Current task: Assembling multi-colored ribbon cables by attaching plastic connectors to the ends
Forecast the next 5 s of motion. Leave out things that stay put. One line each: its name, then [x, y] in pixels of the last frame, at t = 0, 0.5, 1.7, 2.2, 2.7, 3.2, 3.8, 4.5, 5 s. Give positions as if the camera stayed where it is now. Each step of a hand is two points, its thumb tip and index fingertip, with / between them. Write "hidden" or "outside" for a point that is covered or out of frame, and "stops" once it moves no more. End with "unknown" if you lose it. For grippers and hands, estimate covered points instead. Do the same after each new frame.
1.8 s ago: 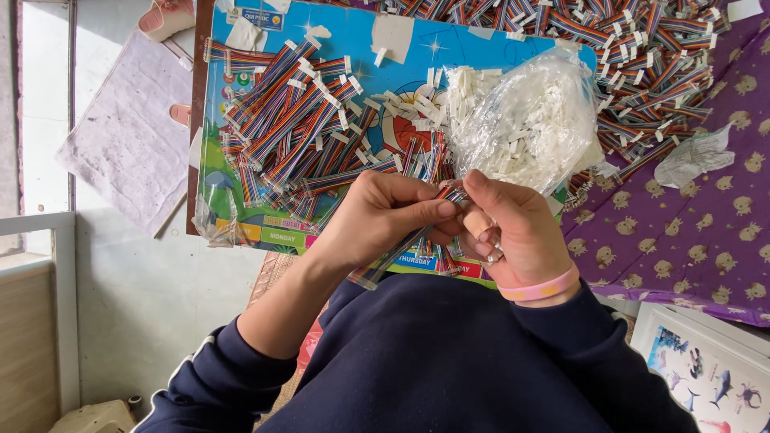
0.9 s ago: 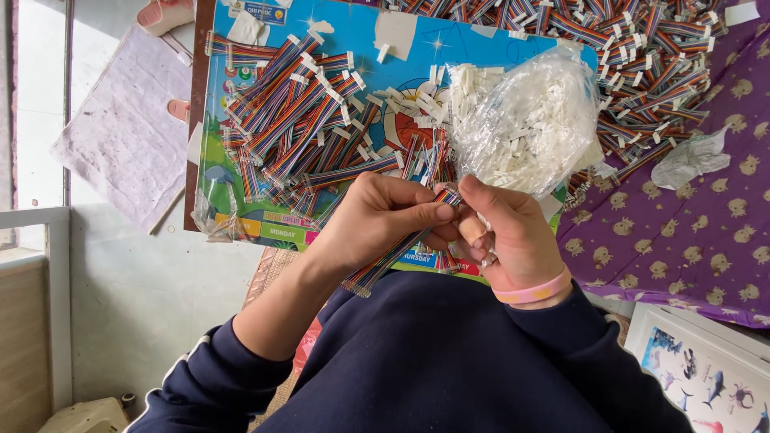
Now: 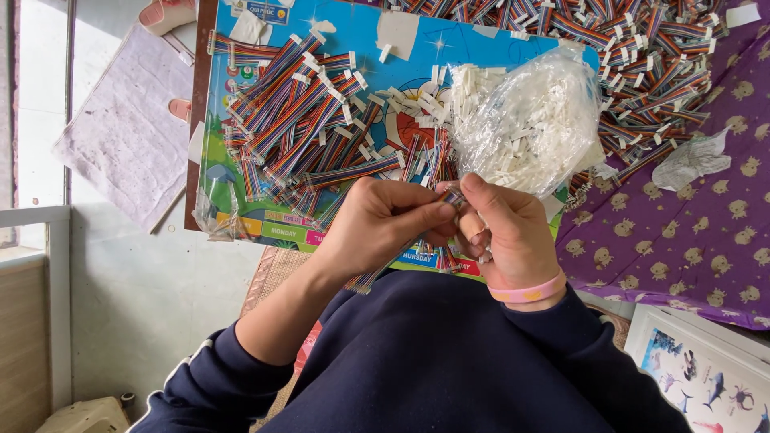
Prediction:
multi-colored ribbon cable: [402, 244] [400, 236] [382, 240] [377, 243] [378, 240] [382, 243] [385, 247] [402, 208] [395, 207]
handful of white plastic connectors: [484, 251] [487, 225] [509, 244] [511, 246] [509, 248] [503, 229] [504, 230] [501, 227] [493, 224]
small white plastic connector: hidden hidden [458, 220] [455, 221] [455, 227] [454, 216] [458, 216] [464, 200] [453, 205]
left hand: [452, 212]/[456, 224] [446, 201]/[449, 215] [440, 240]/[443, 243] [441, 238]/[443, 243] [441, 241]/[444, 246] [445, 232]/[441, 242] [452, 227]/[452, 248] [446, 215]/[442, 235] [436, 208]/[439, 227]
right hand: [464, 180]/[451, 208] [478, 170]/[448, 173] [467, 226]/[453, 207] [467, 229]/[454, 211] [466, 233]/[457, 218] [460, 220]/[457, 208] [455, 220]/[457, 213] [461, 205]/[462, 197] [453, 212]/[453, 203]

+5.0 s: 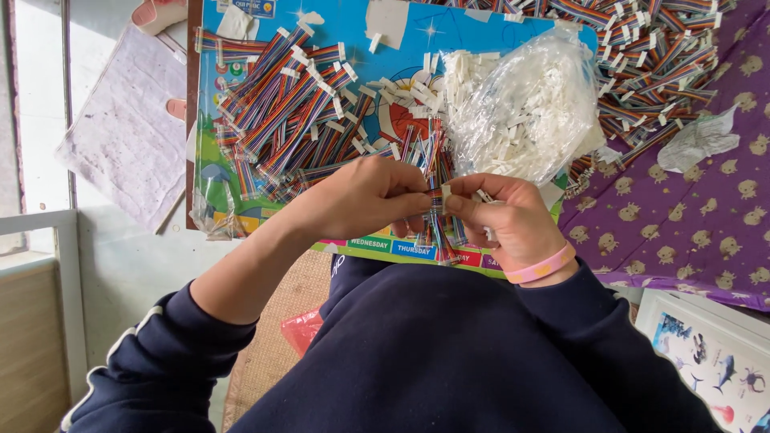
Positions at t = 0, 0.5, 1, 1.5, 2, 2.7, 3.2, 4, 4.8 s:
multi-colored ribbon cable: [387, 201] [386, 198] [391, 197] [395, 195] [373, 188] [363, 169] [351, 129] stops
multi-colored ribbon cable: hidden hidden hidden hidden hidden hidden hidden [409, 144] [416, 224]
handful of white plastic connectors: [487, 214] [482, 213] [479, 214] [480, 223] [483, 221] [484, 218] [471, 227] hidden [501, 224]
small white plastic connector: [446, 196] [443, 194] [442, 192] [444, 189] [447, 183] [428, 163] hidden hidden hidden
left hand: [427, 200]/[431, 220] [427, 197]/[428, 218] [420, 207]/[418, 222] [423, 202]/[418, 205] [423, 194]/[420, 200] [407, 169]/[411, 171] [402, 191]/[387, 198] [425, 141]/[431, 158] [460, 182]/[462, 197]
right hand: [446, 203]/[446, 194] [442, 200]/[441, 192] [436, 196]/[440, 188] [445, 193]/[442, 185] [453, 186]/[443, 180] [458, 170]/[438, 169] [444, 191]/[434, 184] [432, 217]/[438, 226] [467, 164]/[457, 177]

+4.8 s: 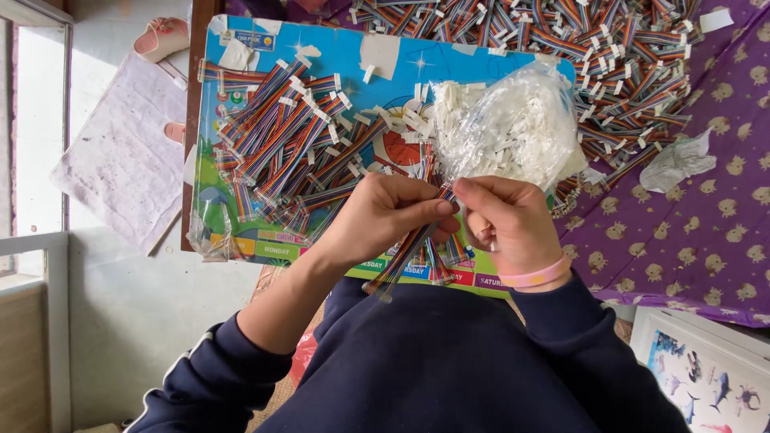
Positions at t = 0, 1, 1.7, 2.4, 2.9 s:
multi-colored ribbon cable: [411, 244] [404, 252] [405, 248] [349, 188] hidden
handful of white plastic connectors: [492, 244] [482, 246] [478, 249] [519, 190] hidden
left hand: [452, 204]/[455, 218] [454, 213]/[456, 231] [450, 215]/[451, 230] [401, 199]/[398, 182] [361, 186]/[356, 176]
right hand: [458, 188]/[450, 200] [453, 187]/[460, 220] [455, 185]/[452, 217] [533, 152]/[514, 154] [544, 141]/[548, 128]

